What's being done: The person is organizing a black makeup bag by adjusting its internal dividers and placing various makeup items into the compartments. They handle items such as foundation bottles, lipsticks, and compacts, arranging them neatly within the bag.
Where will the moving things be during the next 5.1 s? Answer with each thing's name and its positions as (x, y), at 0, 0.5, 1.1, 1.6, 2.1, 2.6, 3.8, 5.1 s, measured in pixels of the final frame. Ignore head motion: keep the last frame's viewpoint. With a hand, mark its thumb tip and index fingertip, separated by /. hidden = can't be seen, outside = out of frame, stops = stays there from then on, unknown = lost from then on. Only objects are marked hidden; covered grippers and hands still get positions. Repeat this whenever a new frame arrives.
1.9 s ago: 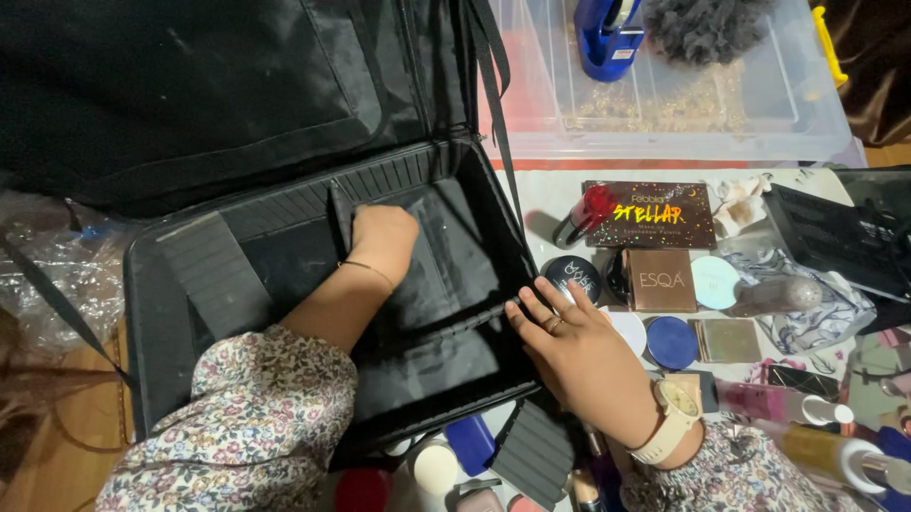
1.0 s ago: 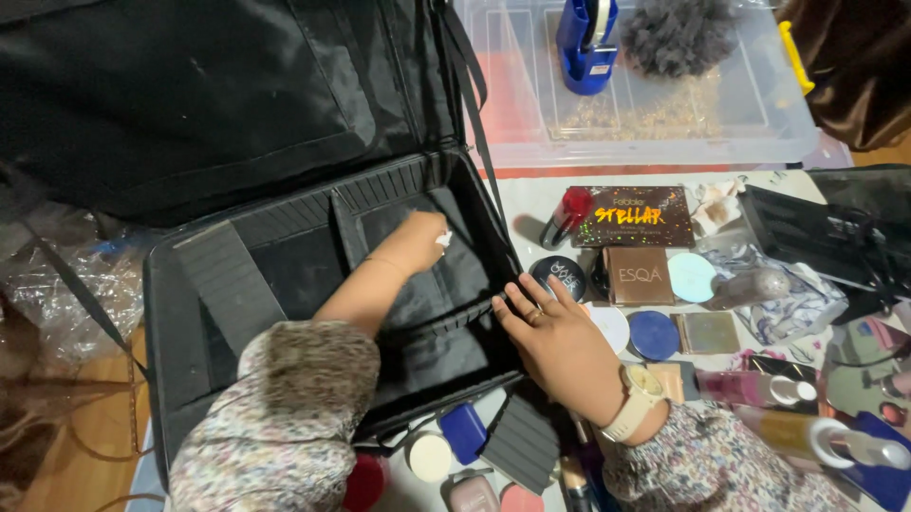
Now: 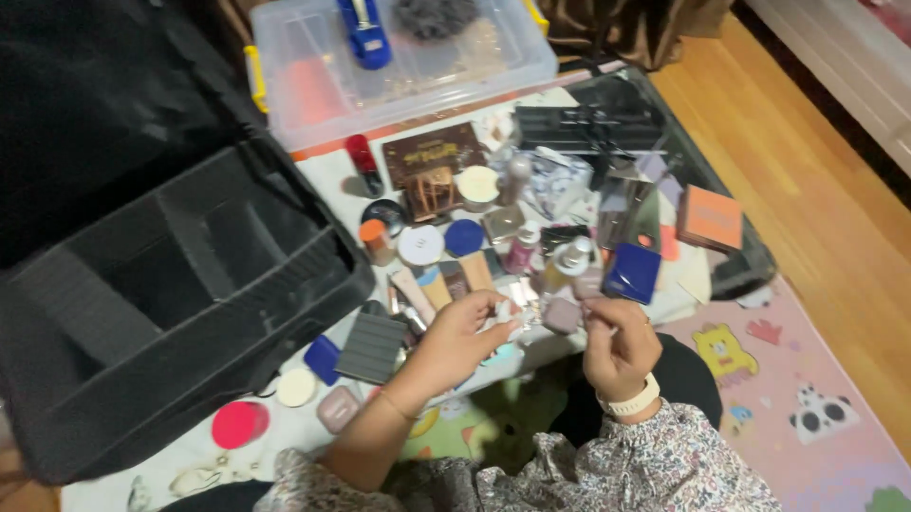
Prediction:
crumpled white tissue: (507, 316) (647, 302) (612, 186) (614, 191) (614, 191) (614, 191) hidden hidden
short black ribbed divider: (182, 235) (182, 235) (182, 235) (182, 235) (182, 235) (203, 227) outside outside
left hand: (512, 330)/(514, 308) (644, 297)/(643, 288) (608, 366)/(629, 338) (416, 347)/(439, 336) (228, 276)/(221, 270) (235, 267)/(235, 276) (26, 302)/outside (15, 330)/outside
right hand: (593, 316)/(585, 303) (648, 312)/(651, 296) (607, 199)/(607, 177) (689, 152)/(690, 137) (335, 271)/(318, 268) (300, 234)/(269, 229) (232, 239)/(223, 211) (260, 319)/(238, 316)

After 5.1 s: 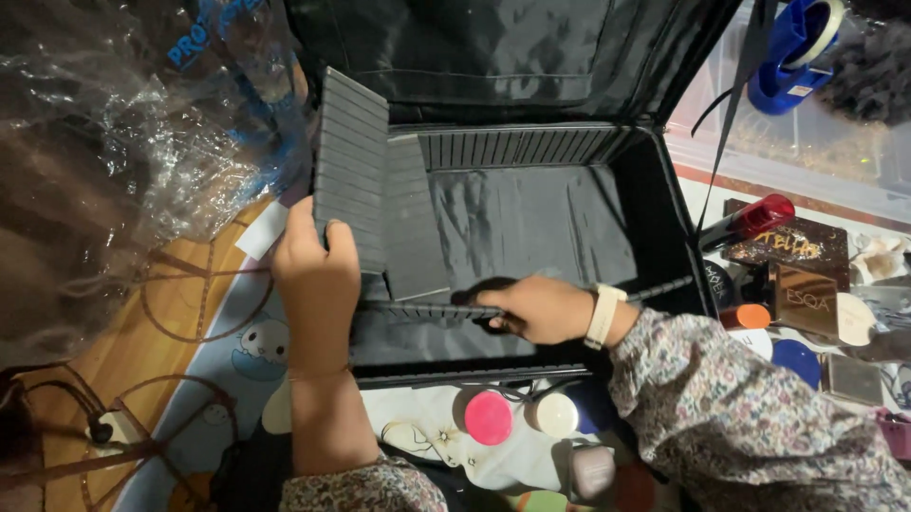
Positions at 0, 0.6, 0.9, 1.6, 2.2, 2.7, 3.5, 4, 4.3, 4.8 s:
short black ribbed divider: (352, 171) (347, 170) (352, 168) (474, 188) (490, 177) (502, 194) (497, 187) (500, 208) stops
short black ribbed divider: (407, 220) (407, 220) (407, 221) (573, 209) (567, 207) (568, 206) (599, 221) stops
left hand: (334, 226)/(327, 196) (327, 225)/(319, 200) (327, 231)/(326, 202) (465, 255)/(452, 234) (487, 248)/(473, 230) (493, 252)/(475, 236) (496, 257)/(477, 236) (514, 292)/(484, 278) (482, 311)/(483, 298) (480, 309)/(479, 292)
right hand: (494, 324)/(469, 302) (467, 264)/(486, 289) (423, 258)/(442, 239) (621, 235)/(635, 205) (551, 253)/(569, 202) (551, 256)/(560, 207) (546, 222)/(558, 188) (483, 221)/(501, 190) (491, 219)/(507, 177) (492, 221)/(509, 182)

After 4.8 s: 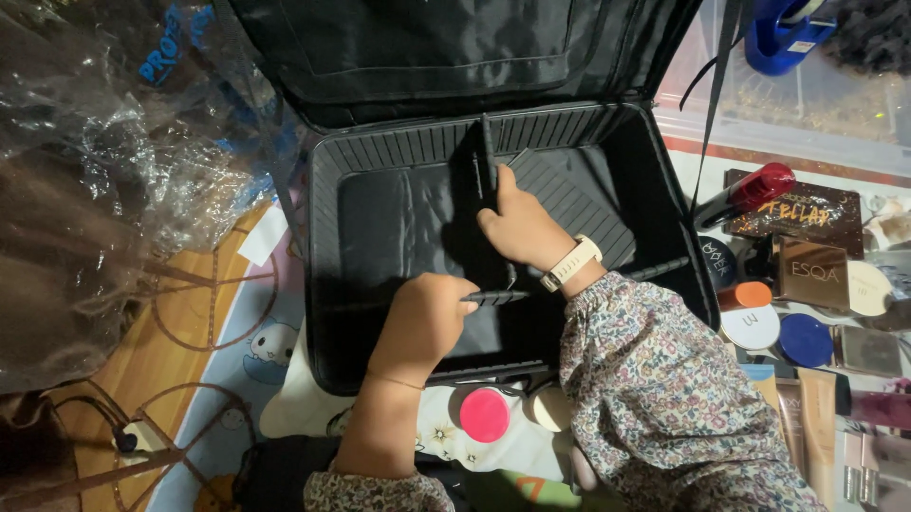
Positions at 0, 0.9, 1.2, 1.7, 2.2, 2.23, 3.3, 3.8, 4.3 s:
short black ribbed divider: (490, 196) (485, 201) (486, 202) (484, 201) (482, 202) (482, 201) (528, 183) (499, 191) (498, 192)
left hand: (475, 304)/(474, 287) (480, 302)/(477, 285) (477, 305)/(473, 290) (489, 306)/(485, 290) (489, 309)/(489, 289) (489, 309)/(489, 289) (495, 307)/(495, 298) (478, 308)/(458, 312) (492, 323)/(471, 297)
right hand: (480, 213)/(496, 171) (479, 218)/(493, 181) (480, 219)/(492, 186) (479, 221)/(489, 191) (478, 223)/(489, 193) (478, 222)/(489, 193) (539, 204)/(555, 188) (498, 222)/(515, 203) (497, 218)/(515, 204)

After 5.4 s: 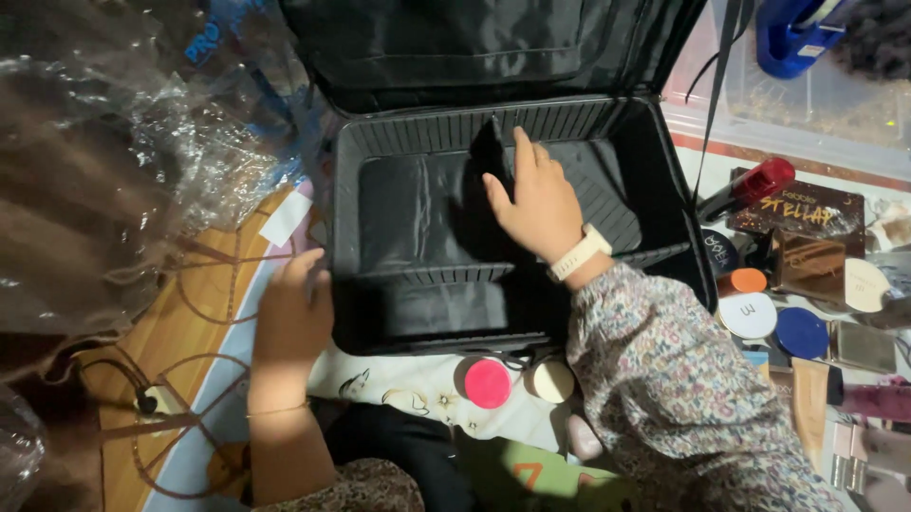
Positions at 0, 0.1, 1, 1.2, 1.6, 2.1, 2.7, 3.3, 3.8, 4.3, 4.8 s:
short black ribbed divider: (498, 171) (499, 196) (499, 196) (499, 196) (499, 196) (499, 196) (489, 188) (476, 200) (466, 179) stops
left hand: (323, 279)/(323, 256) (336, 290)/(320, 259) (349, 299)/(327, 247) (349, 299)/(327, 250) (347, 297)/(328, 248) (348, 297)/(328, 249) (343, 305)/(331, 246) (358, 289)/(336, 248) (350, 285)/(338, 245) (347, 277)/(347, 228) (345, 283)/(359, 238)
right hand: (489, 179)/(522, 131) (464, 206)/(457, 178) (379, 277)/(370, 270) (382, 276)/(372, 270) (382, 279)/(371, 268) (379, 278)/(375, 269) (473, 223)/(494, 204) (464, 196)/(451, 186) (404, 274)/(369, 250) (393, 231)/(372, 203) (451, 207)/(453, 160)

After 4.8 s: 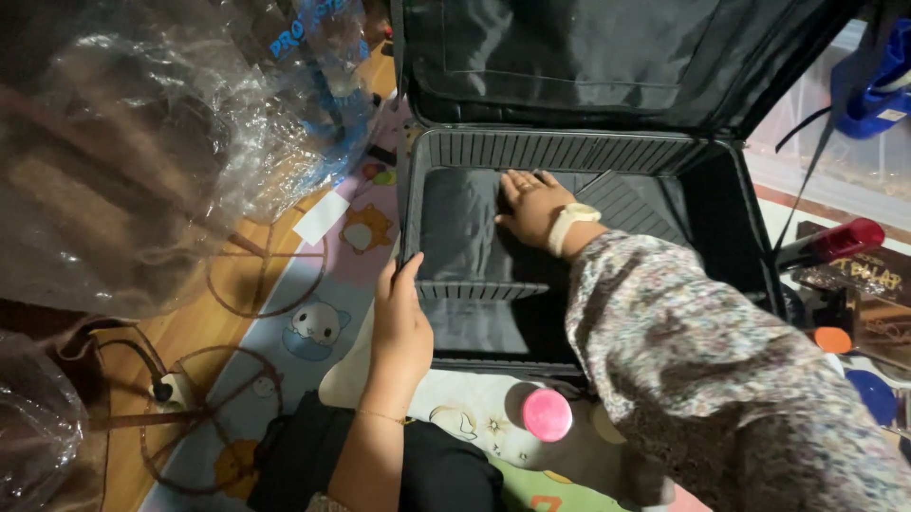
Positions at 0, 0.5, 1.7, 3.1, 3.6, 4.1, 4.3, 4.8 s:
short black ribbed divider: (567, 208) (562, 223) (496, 189) (511, 212) (520, 207) stops
left hand: (404, 292)/(422, 248) (405, 289)/(426, 264) (496, 238)/(478, 195) (477, 286)/(486, 281) stops
right hand: (499, 224)/(505, 178) (572, 265)/(581, 201) (482, 186)/(490, 183) (520, 176)/(508, 197) (522, 178)/(512, 197) (521, 176)/(509, 195) stops

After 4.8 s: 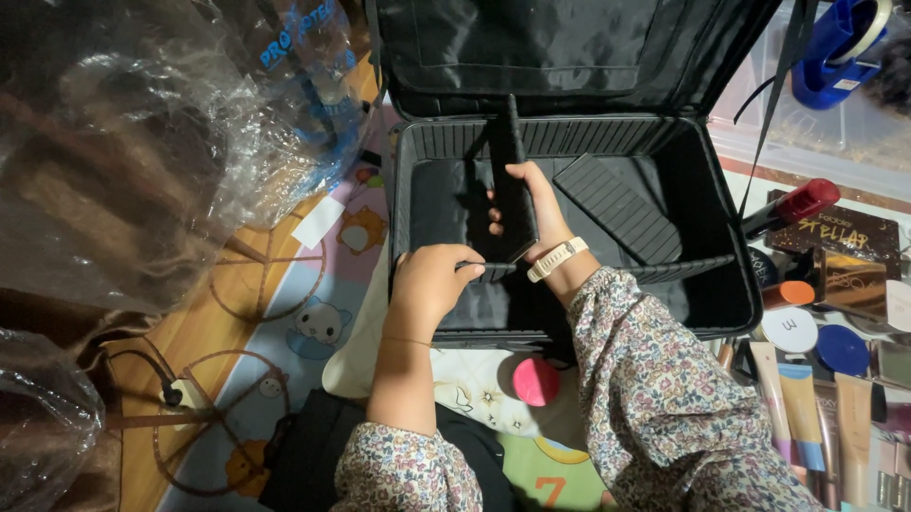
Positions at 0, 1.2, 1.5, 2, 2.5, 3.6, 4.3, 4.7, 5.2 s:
short black ribbed divider: (512, 179) (506, 189) (504, 190) (496, 190) (496, 180) stops
short black ribbed divider: (618, 209) (618, 209) (618, 209) (618, 209) (618, 209) (613, 193) (589, 147) (561, 175) (562, 166)
left hand: (476, 268)/(481, 262) (475, 269)/(479, 263) (476, 269)/(479, 263) (477, 269)/(481, 263) (478, 268)/(482, 262) (514, 243)/(496, 253) (509, 242)/(489, 239) (510, 241)/(492, 237) (438, 212)/(442, 199)
right hand: (509, 163)/(500, 182) (483, 182)/(483, 200) (480, 184)/(481, 194) (487, 196)/(497, 204) (493, 176)/(500, 168) (594, 239)/(637, 199) (577, 200)/(597, 156) (560, 218)/(577, 180) (564, 212)/(587, 176)

